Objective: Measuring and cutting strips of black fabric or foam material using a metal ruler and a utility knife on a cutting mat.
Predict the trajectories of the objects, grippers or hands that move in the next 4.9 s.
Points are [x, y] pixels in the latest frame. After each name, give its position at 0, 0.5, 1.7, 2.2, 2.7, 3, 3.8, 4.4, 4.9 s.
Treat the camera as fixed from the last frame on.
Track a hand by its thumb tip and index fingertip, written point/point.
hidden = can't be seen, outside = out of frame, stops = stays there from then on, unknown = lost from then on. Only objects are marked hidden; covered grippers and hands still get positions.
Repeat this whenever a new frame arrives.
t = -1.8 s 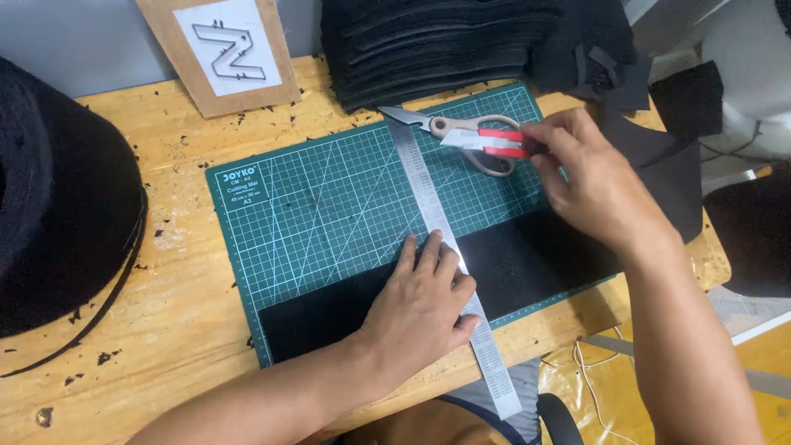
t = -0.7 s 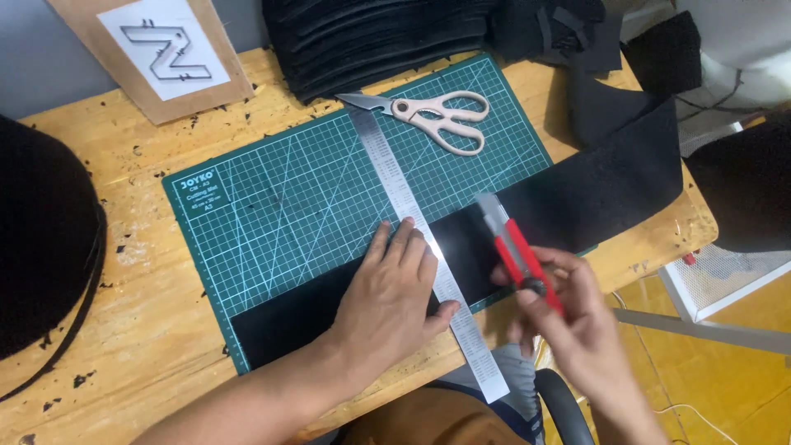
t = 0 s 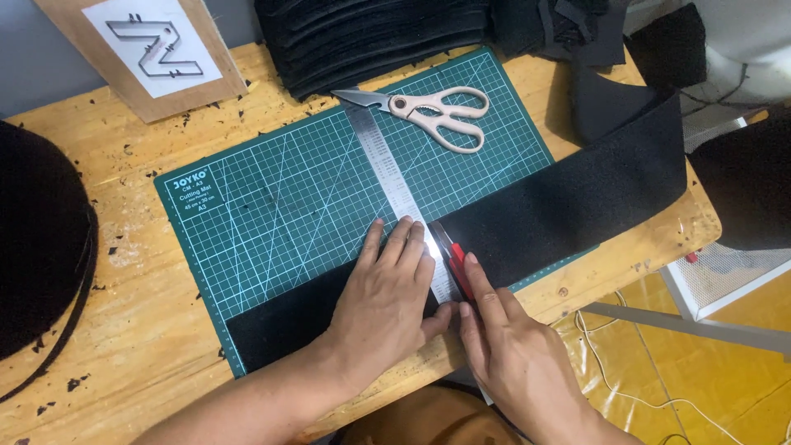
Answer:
red utility knife: [459, 265] [454, 262] [448, 251] [450, 252] [458, 269] [468, 289] [495, 340] [460, 267] [449, 250]
left hand: [456, 304]/[425, 258] [455, 303]/[428, 252] [455, 304]/[436, 245] stops
right hand: [460, 316]/[469, 258] [454, 313]/[464, 256] [448, 315]/[456, 254] [452, 318]/[460, 257] [464, 331]/[468, 276] [473, 358]/[479, 297] [505, 403]/[504, 348] [465, 321]/[467, 266] [456, 307]/[458, 251]

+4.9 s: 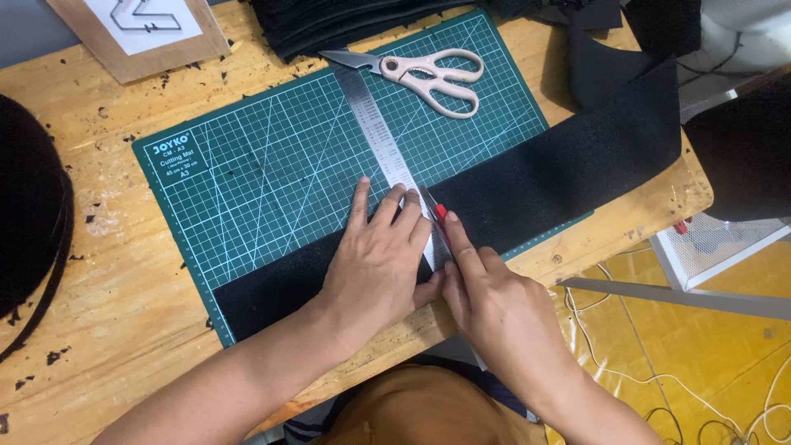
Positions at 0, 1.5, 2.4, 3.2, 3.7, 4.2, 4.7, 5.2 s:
red utility knife: [441, 216] [477, 295] [460, 242] [441, 218] [456, 246] [494, 309] [445, 223] [449, 234]
right hand: [449, 273]/[450, 216] [485, 355]/[488, 302] [466, 304]/[472, 244] [447, 278]/[450, 220] [465, 308]/[466, 249] [511, 368]/[499, 305] [453, 273]/[454, 216] [456, 294]/[456, 234]

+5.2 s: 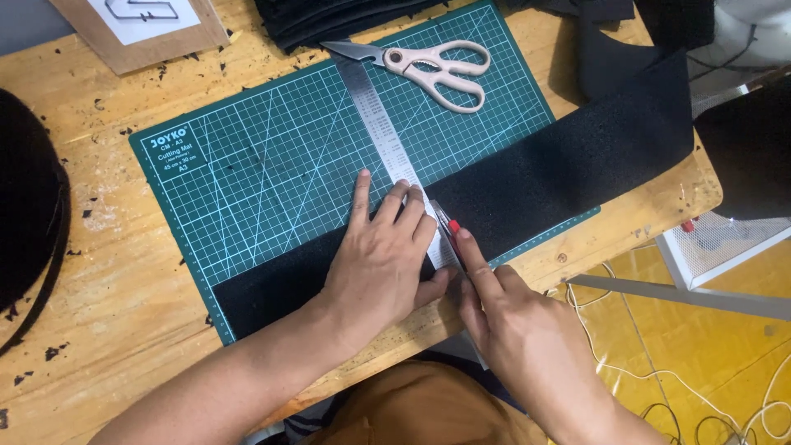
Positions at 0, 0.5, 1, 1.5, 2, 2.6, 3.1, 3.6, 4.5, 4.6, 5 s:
red utility knife: [454, 231] [456, 226] [447, 214] [447, 216] [457, 236] [487, 277] [446, 218] [459, 242] [451, 225] [448, 222] [443, 216]
right hand: [460, 293]/[461, 232] [461, 283]/[464, 222] [453, 272]/[456, 212] [452, 278]/[456, 219] [465, 300]/[465, 240] [500, 341]/[493, 275] [451, 276]/[456, 215] [467, 305]/[467, 247] [456, 282]/[463, 220] [455, 274]/[457, 214] [449, 274]/[455, 216]

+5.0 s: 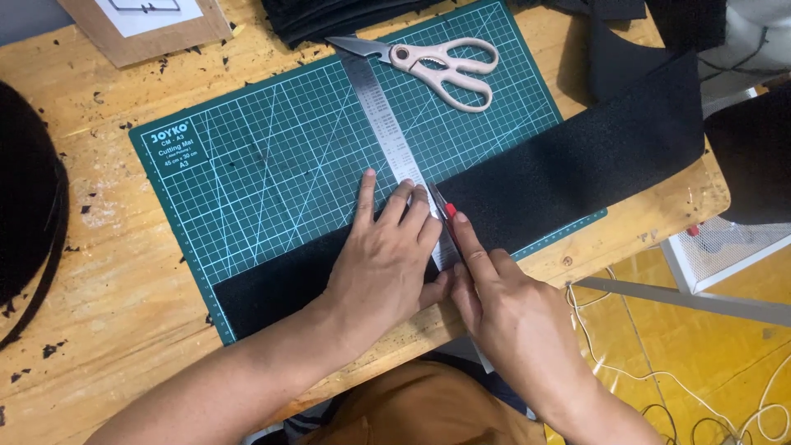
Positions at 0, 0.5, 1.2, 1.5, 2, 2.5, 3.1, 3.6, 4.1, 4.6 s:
red utility knife: [450, 216] [453, 220] [464, 239] [451, 217] [455, 227] [490, 295] [503, 215] [559, 163] [535, 107] [540, 111]
long black fabric strip: [484, 208] [484, 208] [484, 208] [484, 208] [484, 208] [484, 208] [484, 208] [623, 159] [627, 144] [610, 148]
black fabric rectangle: hidden hidden hidden hidden hidden hidden hidden [303, 281] [307, 281] [334, 276]
left hand: [451, 268]/[434, 214] [452, 276]/[435, 216] [461, 269]/[433, 213] [453, 269]/[434, 215] [452, 271]/[434, 218] [461, 274]/[432, 210] [461, 271]/[432, 217] [461, 273]/[427, 217] [441, 267]/[419, 220] [401, 285]/[367, 216]
right hand: [454, 275]/[461, 217] [452, 289]/[458, 224] [466, 302]/[473, 241] [455, 277]/[459, 219] [460, 291]/[463, 230] [493, 362]/[494, 301] [507, 270]/[528, 205] [555, 200]/[586, 140] [541, 128]/[562, 99] [531, 145]/[544, 129]

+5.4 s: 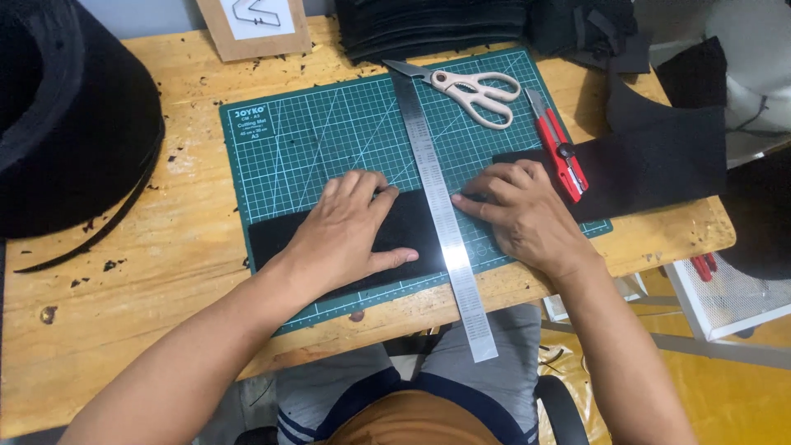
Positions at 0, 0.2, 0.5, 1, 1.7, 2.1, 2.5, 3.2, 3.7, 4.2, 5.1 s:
metal ruler: [440, 208] [440, 208] [440, 208] [443, 206] [469, 196] [460, 189] stops
long black fabric strip: [614, 168] [614, 168] [614, 168] [614, 168] [614, 168] [614, 168] [614, 168] [614, 168] [581, 165] [555, 151] [555, 151]
left hand: [408, 256]/[391, 196] [408, 257]/[390, 195] [408, 257]/[390, 196] [408, 257]/[391, 197] [390, 244]/[378, 189] [294, 249]/[279, 189] [281, 230]/[252, 165] [280, 244]/[250, 166] [277, 277]/[252, 169] [274, 261]/[236, 163] [249, 246]/[230, 164]
right hand: [489, 202]/[454, 206] [494, 210]/[458, 219] [493, 259]/[478, 270] [435, 270]/[430, 231] [409, 265]/[404, 224] [411, 262]/[402, 220] [416, 273]/[416, 217] [576, 226]/[625, 185] [556, 209]/[587, 164] [571, 199]/[619, 180] [561, 229]/[578, 199]

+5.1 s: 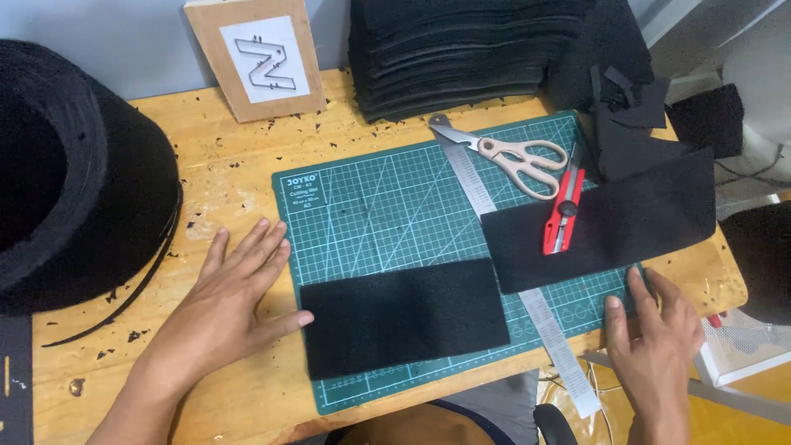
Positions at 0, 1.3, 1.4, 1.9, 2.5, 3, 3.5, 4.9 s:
black fabric rectangle: [404, 318] [404, 318] [404, 318] [390, 314] [353, 309] [354, 315] [368, 310] [360, 275]
green cutting mat: [459, 256] [476, 238] [461, 255] [448, 258] stops
left hand: [308, 322]/[290, 240] [322, 299]/[308, 227] [325, 298]/[310, 227] [321, 323]/[331, 286] [319, 264]/[303, 219] [331, 280]/[326, 229] [343, 274]/[340, 223] [344, 253]/[342, 220]
right hand: [611, 306]/[628, 273] [665, 298]/[684, 287] [690, 309]/[692, 294] [432, 331]/[432, 280] [391, 364]/[388, 318] [416, 335]/[411, 286] [426, 329]/[423, 284] [386, 361]/[342, 341]

